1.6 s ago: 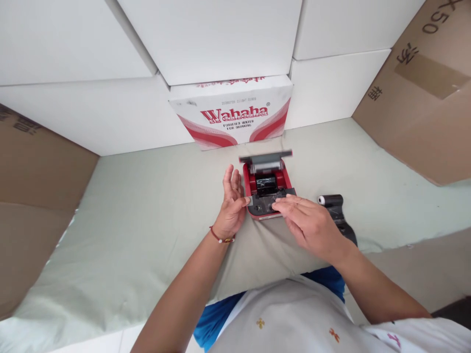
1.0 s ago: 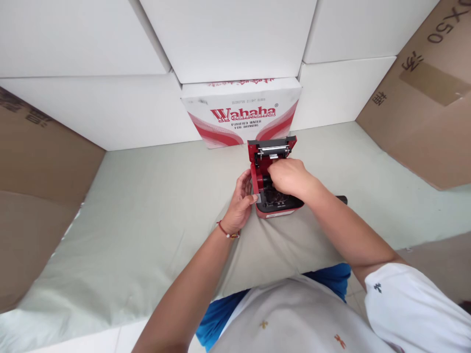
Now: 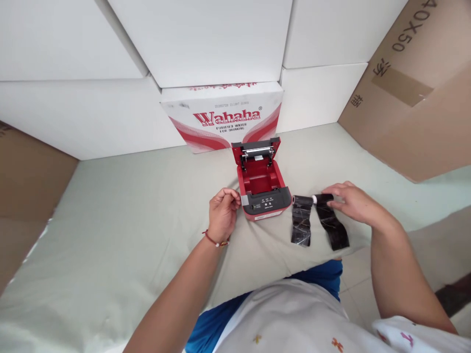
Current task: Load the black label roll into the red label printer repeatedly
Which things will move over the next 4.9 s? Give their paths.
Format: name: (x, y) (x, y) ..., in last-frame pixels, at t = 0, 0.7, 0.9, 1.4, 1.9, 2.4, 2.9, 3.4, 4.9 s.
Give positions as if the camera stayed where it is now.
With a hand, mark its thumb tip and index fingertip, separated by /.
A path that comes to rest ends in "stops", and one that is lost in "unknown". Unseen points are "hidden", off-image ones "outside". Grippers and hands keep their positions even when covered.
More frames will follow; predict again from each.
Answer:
black label roll with smoother tail: (325, 201) (301, 205) (313, 183) (260, 177) (257, 179) (259, 183) stops
left hand: (238, 194)/(235, 197) (239, 191)/(236, 190) (238, 192)/(237, 191) (269, 229)/(280, 206) (278, 239)/(285, 235) (272, 239)/(282, 235) (273, 240)/(276, 242) (275, 234)/(280, 238) (247, 197)/(235, 170)
right hand: (328, 198)/(320, 193) (300, 206)/(292, 204) (310, 191)/(301, 181) (265, 177)/(257, 170) (259, 175)/(254, 173) (272, 134)/(269, 120) (280, 166)/(266, 159) (286, 194)/(275, 195) (284, 209)/(268, 210)

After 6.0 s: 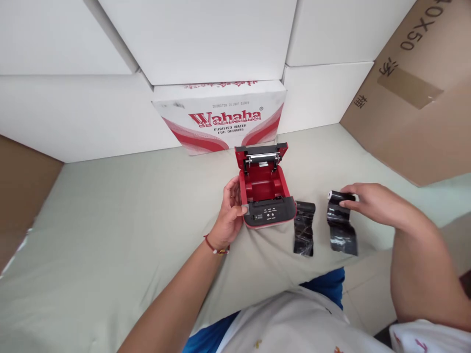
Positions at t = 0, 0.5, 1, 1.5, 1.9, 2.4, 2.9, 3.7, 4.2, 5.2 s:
black label roll with crinkled tail: (305, 213) (302, 215) (276, 187) (261, 184) (261, 185) (266, 209) (266, 209) (266, 209) (266, 209) (269, 186)
left hand: (248, 206)/(239, 177) (221, 195)/(216, 193) (251, 241)/(253, 245) (270, 252)/(279, 247) (277, 249)/(280, 248) (283, 253)/(292, 249) (281, 257)/(286, 246) (232, 200)/(224, 184) (247, 205)/(228, 168) (247, 206)/(238, 177)
right hand: (340, 199)/(338, 198) (307, 217)/(301, 211) (279, 192)/(268, 181) (266, 181)/(259, 173) (264, 181)/(259, 176) (283, 138)/(277, 119) (290, 180)/(271, 182) (292, 209)/(270, 209) (299, 226)/(278, 217) (273, 190)/(271, 184)

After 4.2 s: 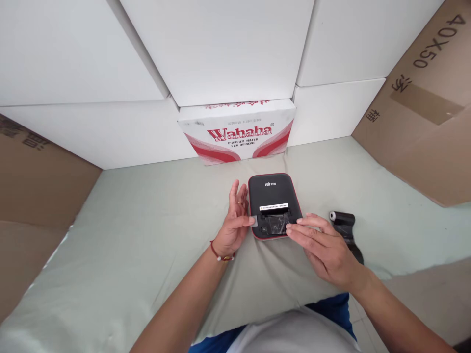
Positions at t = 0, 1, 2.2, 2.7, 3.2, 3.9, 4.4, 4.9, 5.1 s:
black label roll with crinkled tail: (274, 222) (278, 200) (303, 235) stops
black label roll with smoother tail: (342, 219) (342, 219) (360, 222) (323, 213) (269, 198) (273, 221) stops
left hand: (256, 216)/(239, 179) (256, 217)/(249, 188) (255, 216)/(251, 190) (252, 214)/(250, 190) (266, 243)/(272, 226) (278, 248)/(295, 240) (276, 248)/(286, 242) (251, 231)/(242, 213) (245, 214)/(234, 190)
right hand: (306, 242)/(285, 231) (282, 203)/(280, 197) (350, 226)/(342, 218) (317, 216)/(306, 208) (274, 196)/(267, 194) (295, 155)/(288, 143) (298, 203)/(284, 200) (294, 212)/(285, 213) (292, 228)/(276, 229)

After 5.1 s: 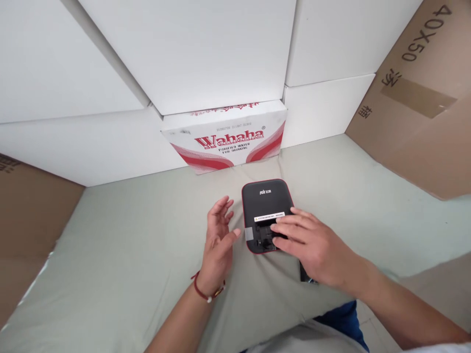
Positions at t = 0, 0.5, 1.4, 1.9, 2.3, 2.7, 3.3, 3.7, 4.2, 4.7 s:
black label roll with crinkled tail: (306, 275) (306, 275) (307, 241) (307, 232) (329, 253) (266, 204) (266, 209) (272, 234) stops
black label roll with smoother tail: (266, 235) (266, 235) (320, 206) (335, 267) stops
left hand: (240, 227)/(227, 201) (251, 228)/(235, 194) (251, 227)/(238, 197) (250, 226)/(241, 199) (250, 226)/(241, 200) (248, 243)/(243, 224) (294, 268)/(299, 250) (307, 272)/(300, 258) (308, 273)/(305, 268) (307, 268)/(302, 261)
right hand: (291, 239)/(274, 241) (296, 247)/(278, 247) (317, 212)/(310, 208) (312, 225)/(304, 223) (325, 250)/(310, 245) (272, 203)/(266, 196) (267, 203)/(262, 202) (282, 171)/(274, 154) (300, 216)/(290, 220) (301, 225)/(298, 228)

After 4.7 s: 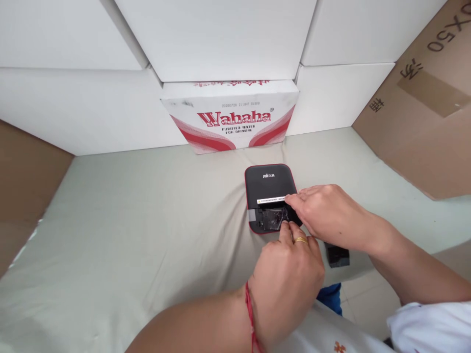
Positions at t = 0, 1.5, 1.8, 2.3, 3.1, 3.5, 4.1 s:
black label roll with crinkled tail: (272, 217) (272, 217) (272, 217) (268, 195) (322, 214) (310, 216) (310, 216)
black label roll with smoother tail: (337, 254) (337, 254) (337, 254) (337, 254) (337, 254) (331, 216) (355, 214)
left hand: (305, 251)/(299, 245) (253, 205)/(238, 174) (256, 206)/(232, 170) (250, 205)/(241, 174) (243, 197)/(241, 200) (245, 203)/(238, 207) (244, 205)/(241, 207)
right hand: (302, 211)/(299, 214) (309, 227)/(285, 224) (306, 239)/(283, 233) (276, 189)/(271, 193) (320, 210)/(318, 210) (335, 211)/(326, 208) (356, 215)/(345, 205)

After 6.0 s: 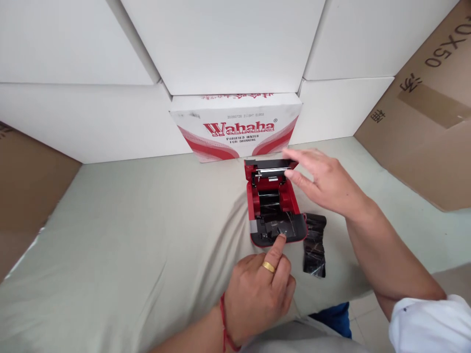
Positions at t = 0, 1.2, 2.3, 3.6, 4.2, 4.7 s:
black label roll with crinkled tail: (315, 227) (315, 227) (315, 227) (317, 223) (286, 206) (270, 199)
black label roll with smoother tail: (269, 201) (269, 201) (268, 203) (355, 266) stops
left hand: (284, 269)/(287, 274) (248, 221)/(236, 195) (253, 223)/(244, 186) (247, 223)/(241, 228) (237, 200)/(242, 216) (267, 254)/(281, 238)
right hand: (291, 171)/(281, 152) (313, 230)/(287, 228) (281, 201)/(275, 200) (322, 220)/(315, 215) (290, 212)/(280, 202) (274, 196)/(272, 196)

